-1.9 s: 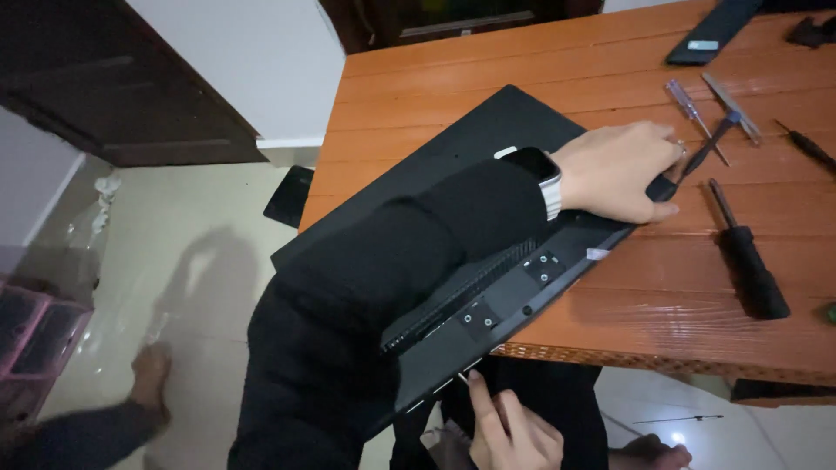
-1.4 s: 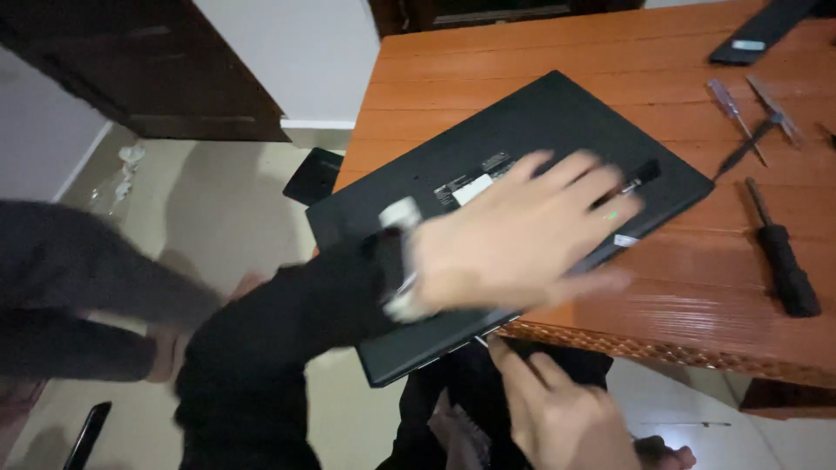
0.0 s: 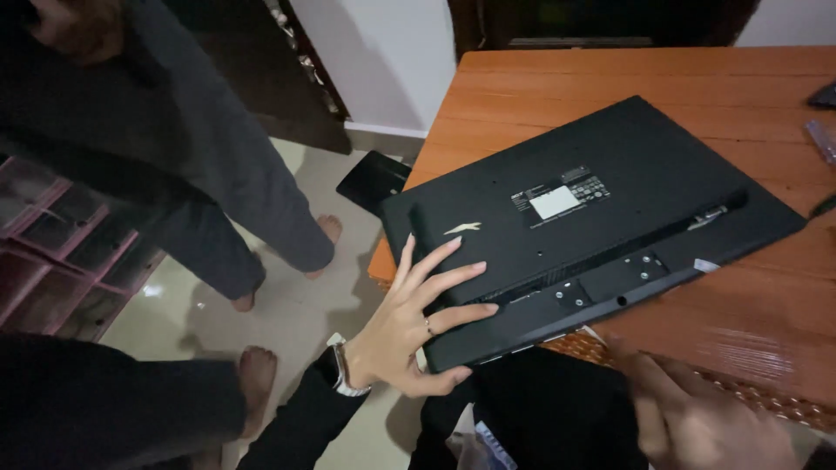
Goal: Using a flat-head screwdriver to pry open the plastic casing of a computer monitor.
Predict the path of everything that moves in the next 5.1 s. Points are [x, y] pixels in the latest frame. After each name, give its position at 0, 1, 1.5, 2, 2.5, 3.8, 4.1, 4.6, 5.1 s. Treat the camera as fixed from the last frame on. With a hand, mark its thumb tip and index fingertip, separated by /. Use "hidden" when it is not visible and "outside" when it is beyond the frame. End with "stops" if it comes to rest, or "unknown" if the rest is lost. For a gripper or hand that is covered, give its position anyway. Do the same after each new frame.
black computer monitor: [575, 225] [583, 221] [570, 222] [555, 204] [513, 209] [514, 205] [511, 205] [507, 202] [452, 124]
thin flat-head screwdriver: [604, 343] [597, 342] [713, 311] [633, 275] [418, 217] [443, 199] [449, 187] [441, 171] [556, 116]
left hand: [470, 368]/[494, 313] [552, 287]/[552, 147] [560, 295]/[557, 149] [356, 183]/[366, 164] [371, 250]/[371, 211] [379, 256]/[377, 236] [382, 263]/[375, 228] [349, 246]/[367, 203] [333, 191]/[370, 131]
right hand: [606, 436]/[611, 324] [629, 371]/[602, 328] [713, 335]/[720, 328] [580, 306]/[636, 247] [410, 282]/[424, 219] [442, 273]/[447, 232] [442, 276]/[454, 218] [429, 267]/[453, 208] [447, 203]/[514, 161]

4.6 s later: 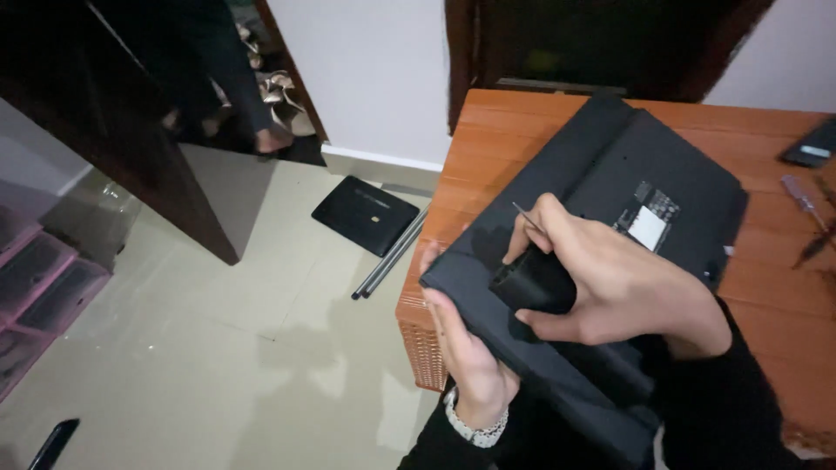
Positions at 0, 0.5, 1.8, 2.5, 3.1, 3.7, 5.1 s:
black computer monitor: [607, 255] [635, 190] [761, 108] [658, 83] [654, 61] [637, 41] [614, 45]
thin flat-head screwdriver: [530, 219] [743, 188] outside outside outside outside [804, 158]
left hand: [424, 297]/[431, 247] [524, 261]/[530, 190] [739, 290]/[774, 223] [753, 197]/[761, 174] [675, 163]/[717, 181] [687, 182]/[652, 187] [688, 124]/[617, 158]
right hand: [514, 319]/[548, 259] [592, 264]/[691, 229] [696, 321]/outside [754, 267]/[785, 168] [705, 279]/[799, 185] [662, 195]/[730, 166] [642, 213]/[702, 175]

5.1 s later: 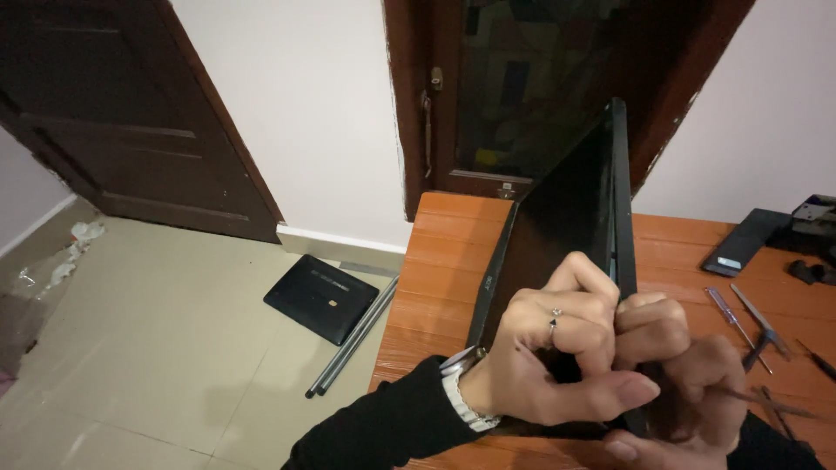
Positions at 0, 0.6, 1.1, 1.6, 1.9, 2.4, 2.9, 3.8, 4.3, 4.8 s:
black computer monitor: [568, 255] [589, 287] [583, 317] [603, 334] [597, 333] [581, 324] [581, 318] [603, 301] [612, 302] [651, 308]
thin flat-head screwdriver: [764, 402] hidden hidden hidden outside outside outside [739, 450] outside hidden
left hand: [654, 381]/[585, 389] [566, 325]/[614, 274] [685, 387]/[713, 378] outside/[525, 362] [498, 456]/[515, 379] [490, 453]/[478, 323] [488, 422]/[467, 300] [540, 396]/[536, 304] [600, 418]/[593, 365] [654, 417]/[635, 364]
right hand: [615, 433]/[668, 393] [688, 439]/[688, 427] outside outside outside/[736, 445] outside/[685, 466] outside/[635, 419] [660, 425]/[671, 360] [665, 459]/[710, 445] outside

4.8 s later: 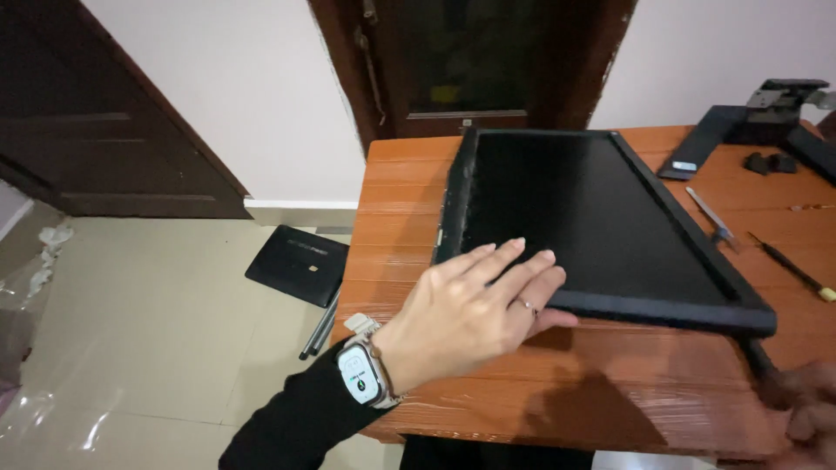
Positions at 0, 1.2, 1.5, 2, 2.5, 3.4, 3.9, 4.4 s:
black computer monitor: [568, 215] [604, 213] [603, 208] [609, 211] [605, 217] [606, 224] [601, 231] [624, 209]
thin flat-head screwdriver: hidden [752, 337] [728, 358] [727, 360] [708, 354] [710, 354] [722, 353] [730, 294]
left hand: [576, 323]/[556, 275] [624, 319]/[595, 270] [630, 321]/[600, 270] [632, 323]/[602, 275] [641, 337]/[608, 287] [645, 362]/[612, 311] [661, 362]/[621, 316] [663, 309]/[626, 268]
right hand: [752, 396]/[736, 382] [762, 378]/[763, 366] [730, 399]/[736, 371] [723, 375]/[729, 382] [710, 357]/[711, 367] [709, 354]/[684, 367] [735, 377]/[731, 365] [744, 324]/[738, 287]

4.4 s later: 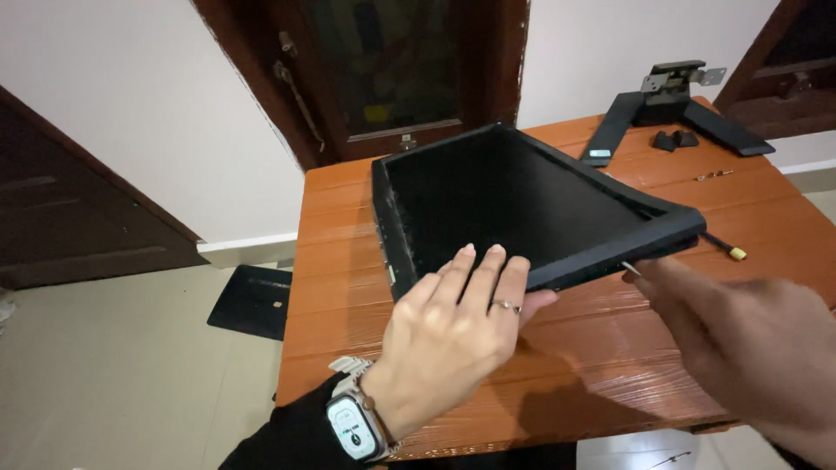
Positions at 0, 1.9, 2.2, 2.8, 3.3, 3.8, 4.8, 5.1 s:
black computer monitor: [507, 209] [485, 232] [489, 233] [482, 237] [474, 240] [444, 230] [489, 273] [483, 279]
thin flat-head screwdriver: [636, 272] [619, 352] [592, 366] [534, 397] [617, 352] [580, 301] [596, 408] [602, 415]
left hand: [555, 298]/[517, 264] [475, 392]/[455, 333] [463, 390]/[453, 332] [429, 344]/[457, 331] [450, 308]/[483, 302] [387, 275]/[475, 231] [648, 358]/[612, 338] [635, 385]/[632, 374]
right hand: [651, 298]/[643, 263] [638, 391]/[619, 351] unknown

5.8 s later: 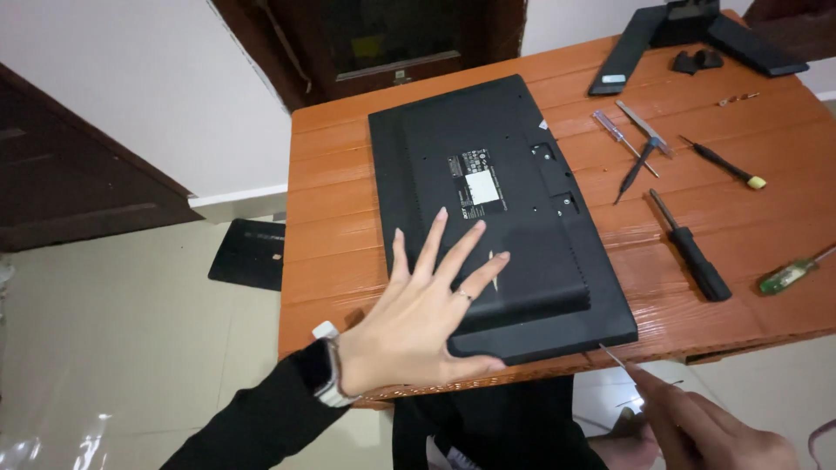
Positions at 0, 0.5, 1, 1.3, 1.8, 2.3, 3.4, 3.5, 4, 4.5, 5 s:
black computer monitor: [486, 215] [481, 224] [477, 223] [483, 222] [493, 220] [498, 218] [475, 215] [477, 216] [470, 229] [460, 236] [453, 226]
thin flat-head screwdriver: [624, 366] [612, 370] [605, 367] [602, 365] [590, 360] hidden [603, 322] [605, 323] [588, 383] [580, 374] [530, 388]
left hand: [505, 367]/[507, 252] [513, 329]/[518, 249] [511, 330]/[518, 252] [516, 327]/[521, 249] [567, 368]/[585, 266] [599, 353]/[646, 295] [561, 331]/[627, 281] [563, 336]/[626, 282] [556, 388]/[595, 336] [571, 405]/[585, 306] [563, 398]/[585, 326]
right hand: [655, 408]/[626, 366] [651, 419]/[612, 356] [657, 425]/[619, 404] [604, 431]/[603, 363] [593, 386]/[601, 361] [601, 373]/[597, 355] [625, 370]/[614, 322] [628, 360]/[611, 323] [610, 387]/[602, 361] [586, 377]/[593, 359] [537, 389]/[538, 392]

